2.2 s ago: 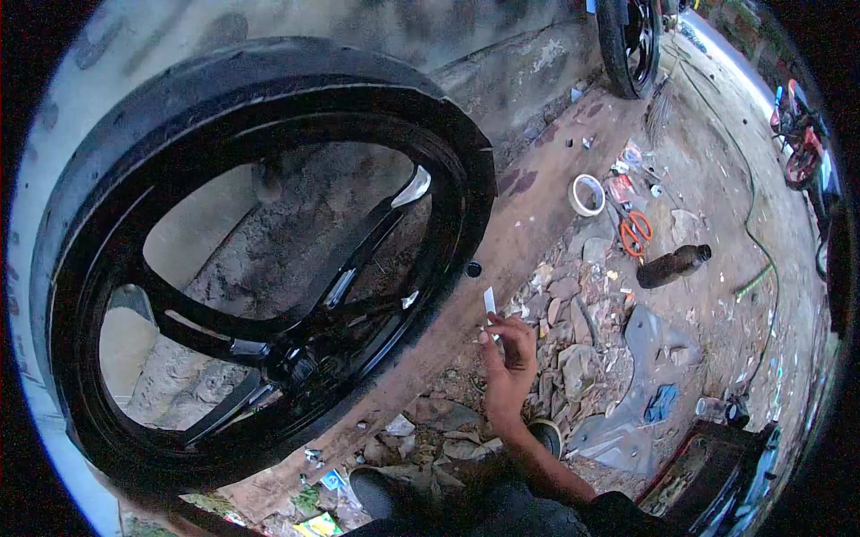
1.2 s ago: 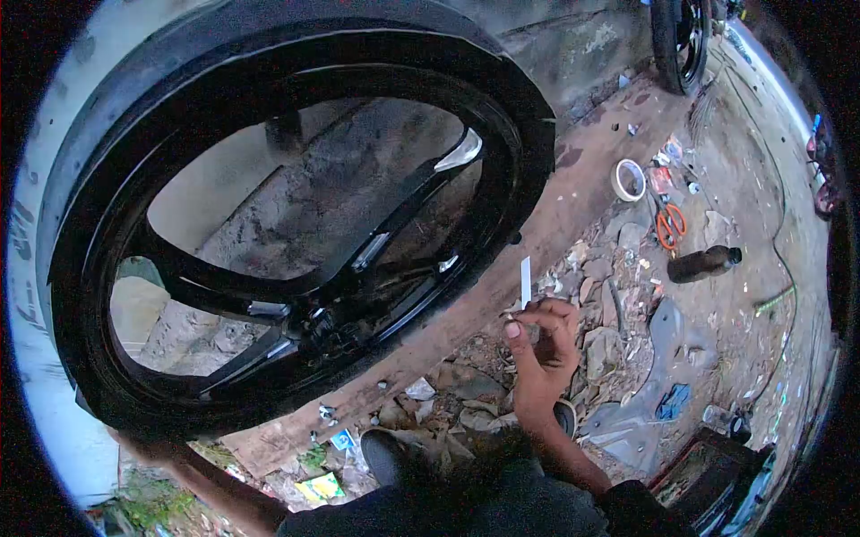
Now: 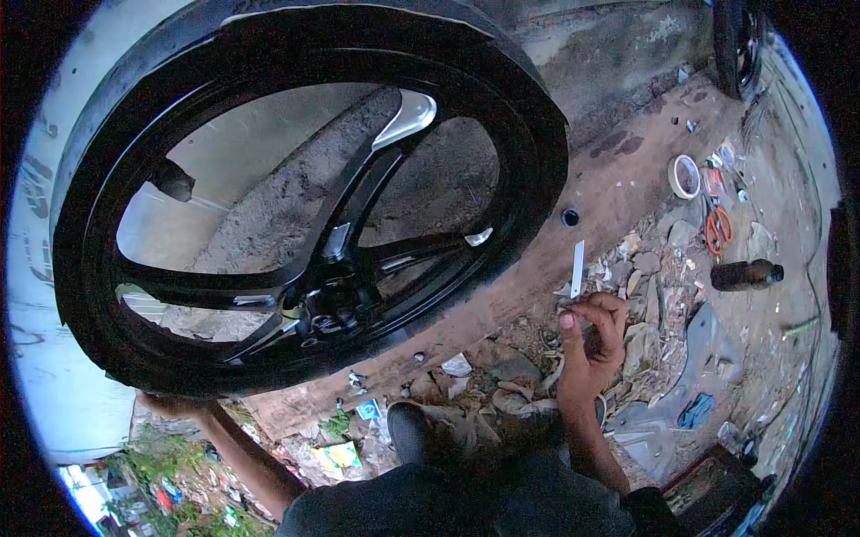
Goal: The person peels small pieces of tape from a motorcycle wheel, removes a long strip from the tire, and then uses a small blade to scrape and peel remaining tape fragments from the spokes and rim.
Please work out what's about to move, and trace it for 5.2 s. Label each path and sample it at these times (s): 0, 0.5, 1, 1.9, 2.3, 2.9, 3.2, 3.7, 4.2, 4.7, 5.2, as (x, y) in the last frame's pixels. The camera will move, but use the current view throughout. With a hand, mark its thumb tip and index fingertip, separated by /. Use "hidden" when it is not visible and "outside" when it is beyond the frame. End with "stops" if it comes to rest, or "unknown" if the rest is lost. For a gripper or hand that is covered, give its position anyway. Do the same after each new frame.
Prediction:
black motorcycle wheel with tire: (320, 264) (321, 265) (330, 274) stops
tiny rolled piece of tape: (563, 307) (559, 304) (482, 287) (434, 272) (428, 270) (430, 270) (432, 273) (431, 271) (440, 268) (427, 273) (431, 268)
left hand: (146, 384)/(135, 369) (146, 376)/(133, 373) (157, 386)/(141, 378) (156, 401)/(142, 384) (156, 394)/(140, 385) (156, 410)/(140, 385) stops
right hand: (562, 317)/(570, 308) (559, 313)/(567, 306) (489, 302)/(497, 288) (446, 282)/(450, 270) (439, 283)/(444, 269) (441, 282)/(446, 268) (441, 283)/(447, 271) (441, 282)/(446, 271) (447, 279)/(454, 269) (435, 286)/(441, 274) (439, 281)/(446, 270)

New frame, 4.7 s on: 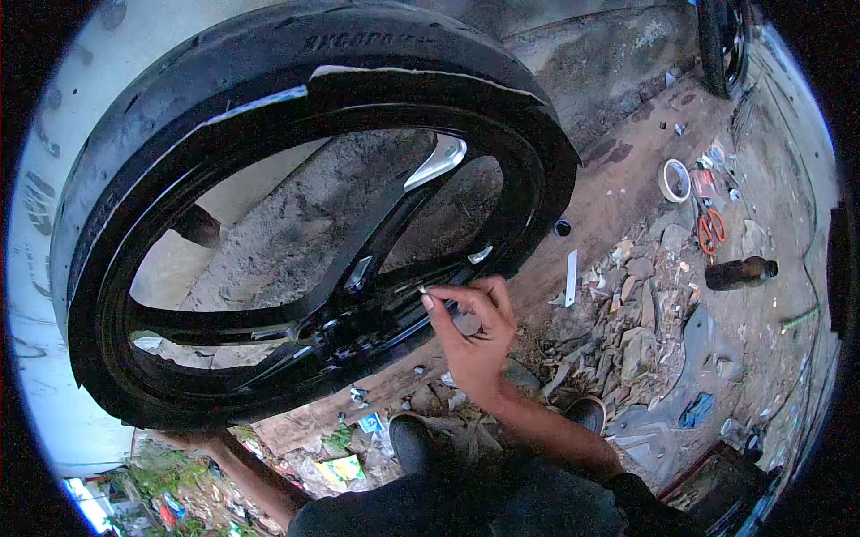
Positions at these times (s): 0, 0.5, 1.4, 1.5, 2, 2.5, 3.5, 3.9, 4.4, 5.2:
tiny rolled piece of tape: (422, 290) (426, 284) (440, 287) (436, 289) (427, 284) (437, 284) (570, 227) (571, 230) (574, 226) (587, 254)
right hand: (430, 302)/(436, 291) (434, 297)/(440, 287) (445, 299)/(452, 288) (442, 302)/(449, 291) (435, 297)/(440, 285) (443, 297)/(450, 288) (580, 240)/(583, 232) (583, 238)/(586, 232) (581, 239)/(584, 231) (589, 269)/(594, 265)

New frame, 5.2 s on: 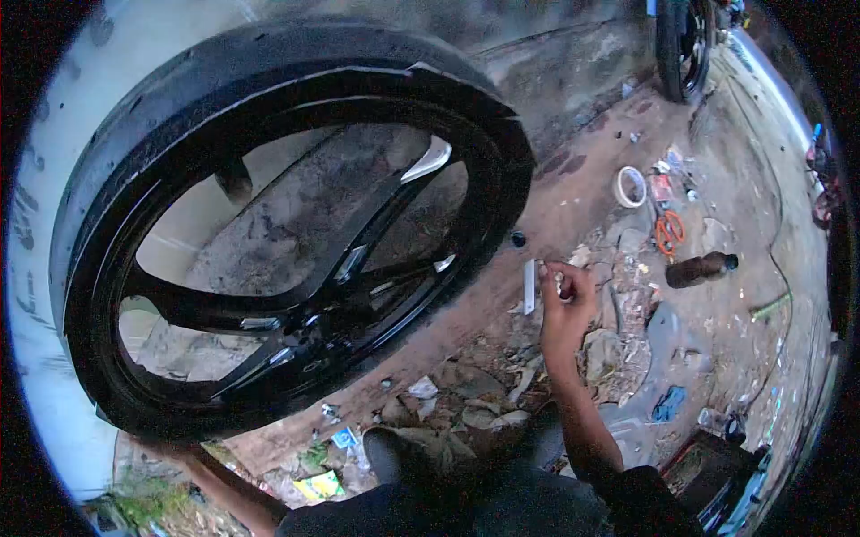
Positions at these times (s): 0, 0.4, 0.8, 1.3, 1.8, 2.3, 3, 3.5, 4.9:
black motorcycle wheel with tire: hidden (301, 302) (294, 305) (296, 305) (294, 305) (296, 306) (298, 306) (298, 306) (308, 256)
tiny rolled piece of tape: (540, 262) (435, 289) (406, 291) (395, 290) (396, 288) (400, 287) (394, 290) (400, 288) (580, 213)
right hand: (543, 275)/(548, 271) (443, 301)/(450, 293) (412, 303)/(419, 294) (402, 301)/(407, 292) (404, 300)/(408, 292) (407, 298)/(412, 289) (401, 302)/(406, 293) (407, 300)/(413, 292) (587, 216)/(589, 217)

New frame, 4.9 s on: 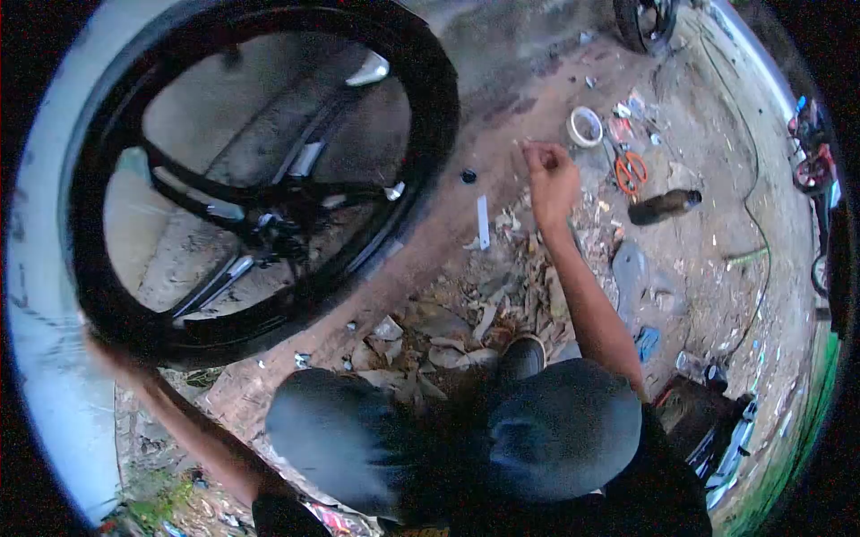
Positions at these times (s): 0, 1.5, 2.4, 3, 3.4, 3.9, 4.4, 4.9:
black motorcycle wheel with tire: (269, 208) (172, 287) (360, 240) (294, 350) (131, 418) (205, 229) (128, 350) (274, 290)
left hand: (92, 322)/(88, 301) (71, 255)/(78, 207) outside (317, 6)/outside (105, 68)/outside (98, 395)/(94, 357) (209, 483)/(161, 439) outside
right hand: (529, 146)/(533, 148) outside (698, 317)/(710, 180) outside/(495, 514) outside/(181, 511) (86, 371)/(73, 312) unknown

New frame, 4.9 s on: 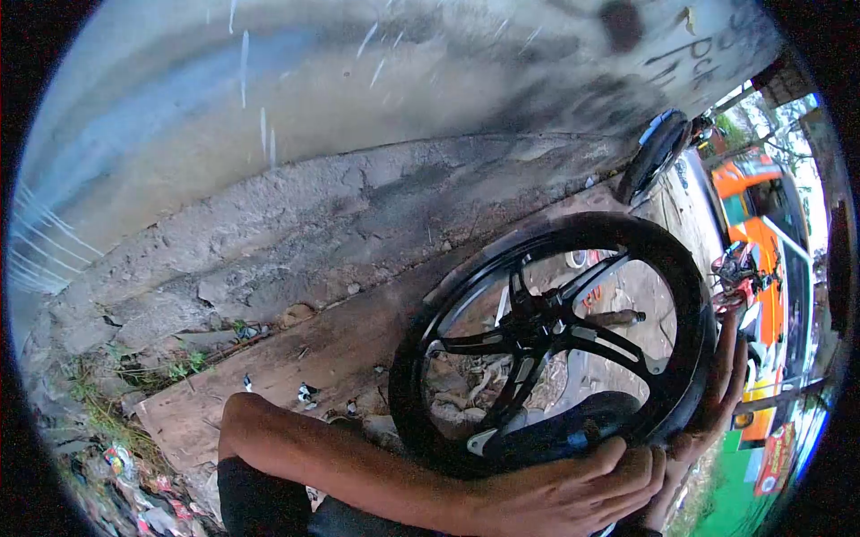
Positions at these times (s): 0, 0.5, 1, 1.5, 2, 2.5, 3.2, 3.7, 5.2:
black motorcycle wheel with tire: (544, 329) (531, 322) (574, 350) (596, 312) (617, 278) (467, 237) (359, 193) (355, 187) (389, 188)
small silver cutter blade: (532, 309) (532, 309) (532, 309) (532, 309) (532, 309) (532, 309) (532, 309) (505, 298) (450, 274)
left hand: (625, 488)/(647, 462) (619, 485)/(641, 459) (635, 330)/(669, 255) (600, 184)/(596, 148) (444, 170)/(430, 137) (197, 319)/(175, 283) (178, 309)/(164, 274) (201, 339)/(194, 312) (343, 365)/(345, 362)
right hand: (709, 425)/(743, 333) (695, 417)/(746, 308) (705, 397)/(734, 310) (667, 418)/(708, 295) (696, 338)/(691, 225) (644, 226)/(608, 106) (606, 261)/(600, 251) (500, 305)/(516, 302) (467, 280)/(470, 272)

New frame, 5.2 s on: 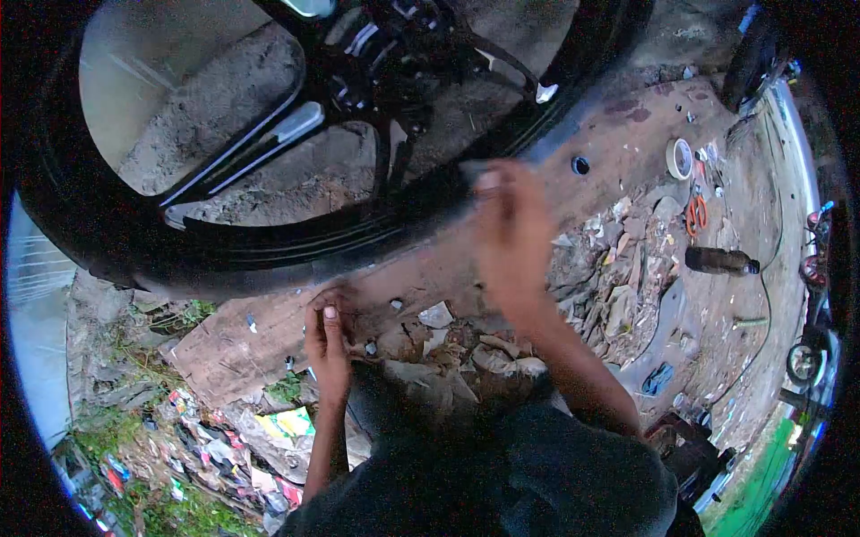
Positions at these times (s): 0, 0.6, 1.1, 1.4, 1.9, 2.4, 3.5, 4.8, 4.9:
black motorcycle wheel with tire: (376, 60) (382, 58) (388, 69) (350, 120) (340, 121) (455, 70) (430, 57) (466, 22) (466, 22)
small silver cutter blade: (474, 169) hidden hidden hidden hidden hidden (630, 268) (588, 298) (558, 308)
left hand: (327, 307)/(339, 301) (359, 266)/(375, 273) (335, 268)/(331, 264) (231, 313)/(220, 305) (56, 301)/(42, 249) unknown

